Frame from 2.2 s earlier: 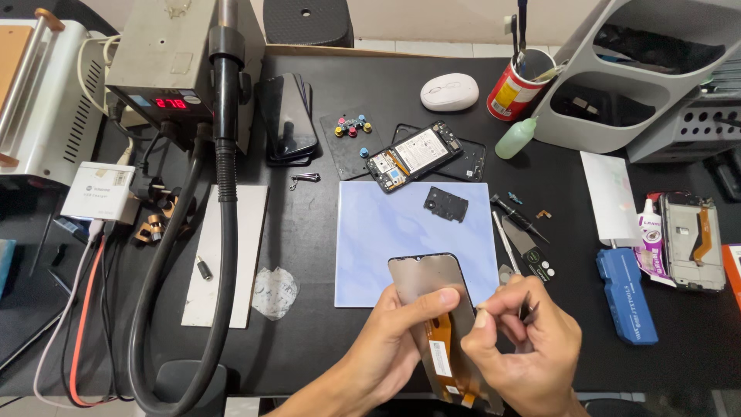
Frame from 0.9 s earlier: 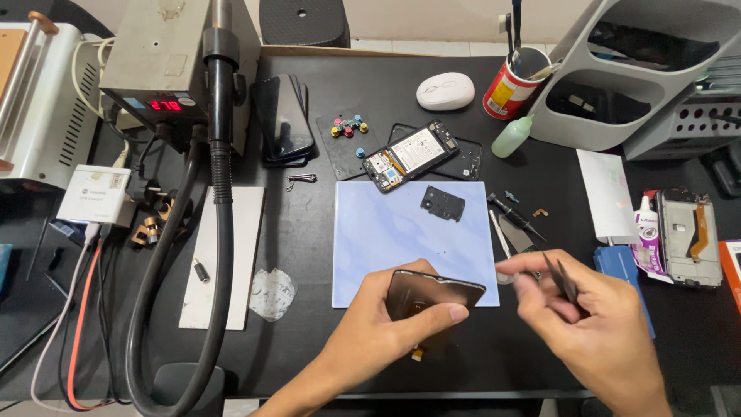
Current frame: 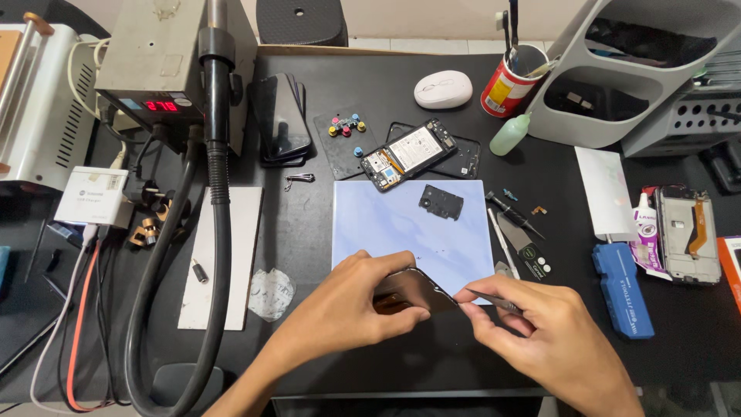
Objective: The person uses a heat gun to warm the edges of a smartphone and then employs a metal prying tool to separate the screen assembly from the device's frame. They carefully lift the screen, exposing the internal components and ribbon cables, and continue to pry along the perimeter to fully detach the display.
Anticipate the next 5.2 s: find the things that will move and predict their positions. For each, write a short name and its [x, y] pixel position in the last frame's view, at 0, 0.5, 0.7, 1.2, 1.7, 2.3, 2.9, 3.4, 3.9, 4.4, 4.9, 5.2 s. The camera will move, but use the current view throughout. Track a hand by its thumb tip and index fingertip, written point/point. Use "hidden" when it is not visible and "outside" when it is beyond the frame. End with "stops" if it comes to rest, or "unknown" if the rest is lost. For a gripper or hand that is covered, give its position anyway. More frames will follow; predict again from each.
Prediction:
phone display panel with orange ribbon cable: [411, 299] [413, 301] [413, 296] [403, 283] [395, 301] [399, 316] [401, 316] [414, 310] [419, 299] [408, 310] [407, 327] [405, 320]
dark metal tweezers: [500, 302] [471, 304] [452, 292] [441, 274] [487, 274] [536, 269] [520, 301] [486, 308] [456, 288] [523, 274] [554, 292] [542, 296]
left hand: [424, 316]/[407, 292] [412, 315]/[398, 300] [405, 312]/[396, 292] [406, 298]/[398, 279] [424, 308]/[418, 288] [429, 329]/[426, 307] [429, 336]/[428, 317] [420, 332]/[400, 312] [418, 319]/[414, 298] [435, 323]/[420, 312] [439, 342]/[437, 318] [435, 330]/[434, 306]
right hand: [469, 321]/[465, 297] [455, 329]/[461, 301] [441, 315]/[448, 289] [437, 291]/[454, 281] [452, 284]/[470, 278] [510, 296]/[514, 295] [483, 310]/[495, 321] [461, 331]/[462, 308] [449, 309]/[469, 293] [494, 294]/[504, 289] [516, 298]/[508, 291] [486, 322]/[489, 299]

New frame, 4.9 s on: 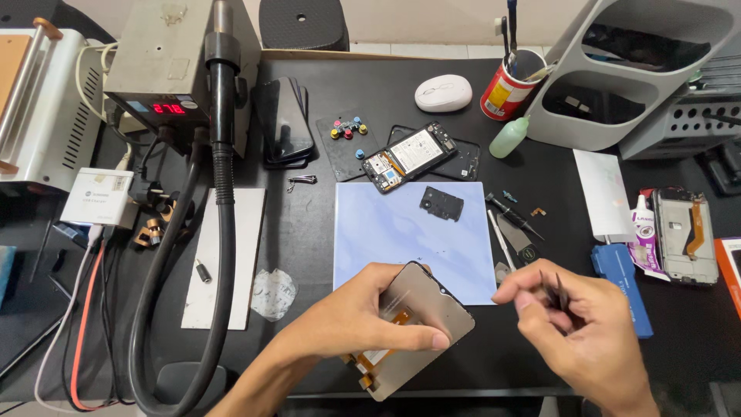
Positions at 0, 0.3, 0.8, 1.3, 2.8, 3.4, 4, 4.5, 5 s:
phone display panel with orange ribbon cable: [409, 330] [406, 323] [416, 304] [416, 303] [416, 323] [411, 321] [422, 311] [419, 301] [410, 313]
dark metal tweezers: [553, 295] [542, 299] [519, 298] [524, 309] [518, 280] [512, 293] [503, 314] [465, 299] [516, 284]
left hand: [440, 344]/[438, 321] [436, 333]/[435, 309] [444, 323]/[423, 312] [436, 325]/[418, 311] [447, 331]/[445, 302] [440, 332]/[435, 305] [436, 337]/[423, 310] [427, 322]/[416, 304] [444, 319]/[429, 302]
right hand: [517, 301]/[508, 295] [487, 325]/[490, 303] [474, 319]/[475, 297] [480, 327]/[475, 302] [481, 310]/[488, 305] [485, 301]/[497, 303] [480, 338]/[479, 315] [457, 312]/[477, 297] [485, 303]/[499, 296]

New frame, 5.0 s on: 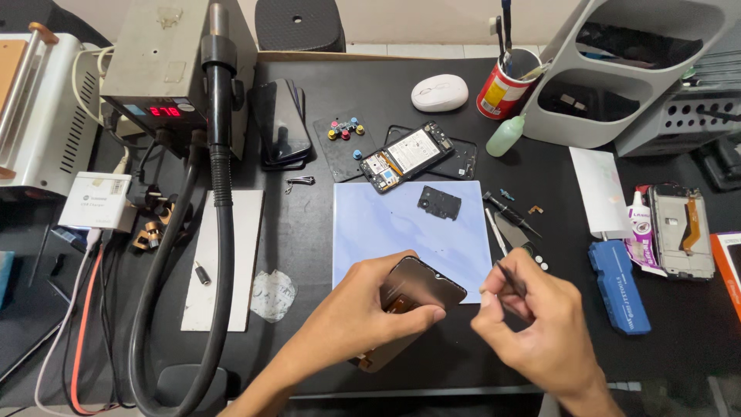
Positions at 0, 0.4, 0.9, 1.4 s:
phone display panel with orange ribbon cable: [408, 310] [396, 311] [402, 329] [397, 320]
dark metal tweezers: [513, 280] [526, 283] [528, 297] [523, 298]
left hand: [441, 316]/[426, 299] [436, 310]/[427, 284] [439, 317]/[438, 295] [430, 299]/[430, 281]
right hand: [482, 300]/[496, 292] [510, 307]/[513, 305] [503, 315]/[501, 312] [506, 319]/[504, 318]

